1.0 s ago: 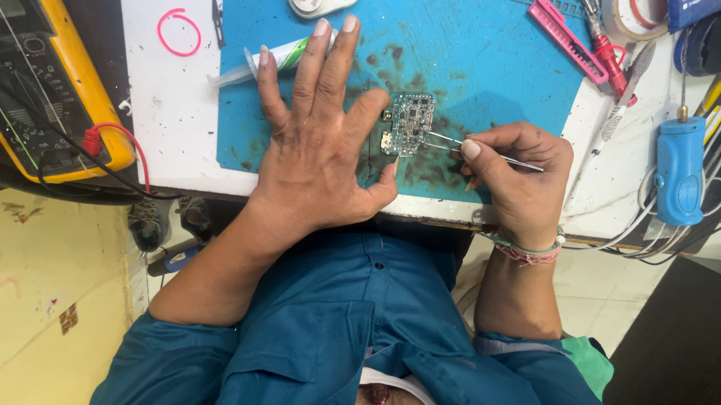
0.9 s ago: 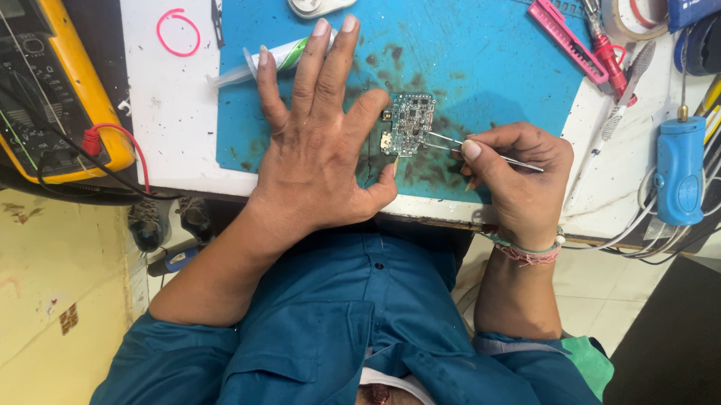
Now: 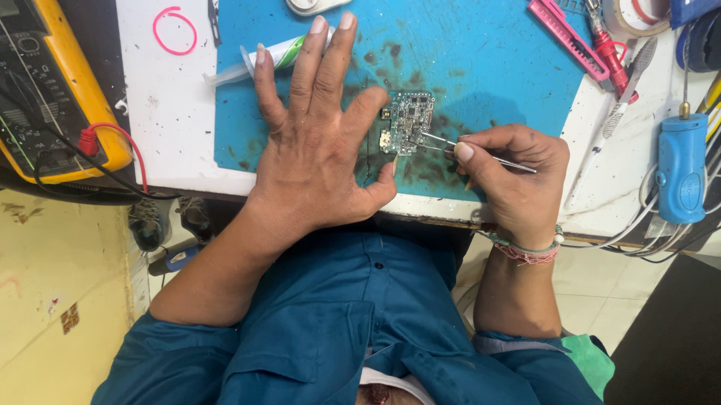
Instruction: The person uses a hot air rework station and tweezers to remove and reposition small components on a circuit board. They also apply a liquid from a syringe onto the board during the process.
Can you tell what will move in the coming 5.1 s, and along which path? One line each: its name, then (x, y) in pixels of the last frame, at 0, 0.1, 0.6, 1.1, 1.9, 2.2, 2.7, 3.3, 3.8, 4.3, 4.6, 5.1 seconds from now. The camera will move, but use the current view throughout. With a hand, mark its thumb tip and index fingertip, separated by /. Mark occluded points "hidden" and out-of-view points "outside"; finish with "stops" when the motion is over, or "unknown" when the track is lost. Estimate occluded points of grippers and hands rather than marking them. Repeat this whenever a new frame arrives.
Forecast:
curved metal tweezers: (477, 153) (476, 153) (486, 144) (448, 182) (437, 177) stops
right hand: (464, 148)/(468, 142) (464, 148)/(468, 142) (486, 140)/(483, 128) (437, 174)/(443, 164) (429, 178)/(435, 167) stops

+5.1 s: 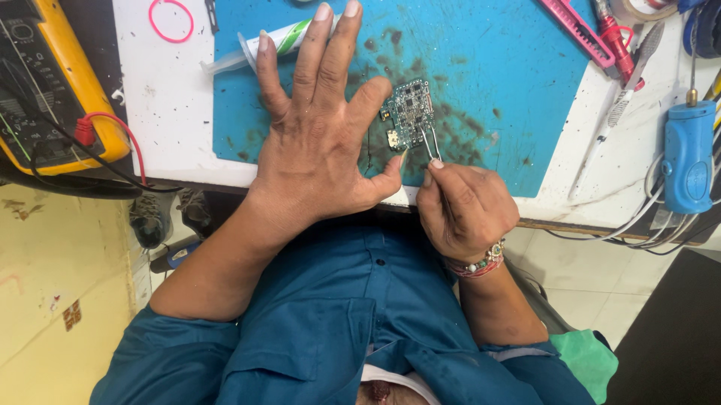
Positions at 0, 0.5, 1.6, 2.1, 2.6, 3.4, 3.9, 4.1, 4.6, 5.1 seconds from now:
curved metal tweezers: (438, 169) (440, 170) (447, 179) stops

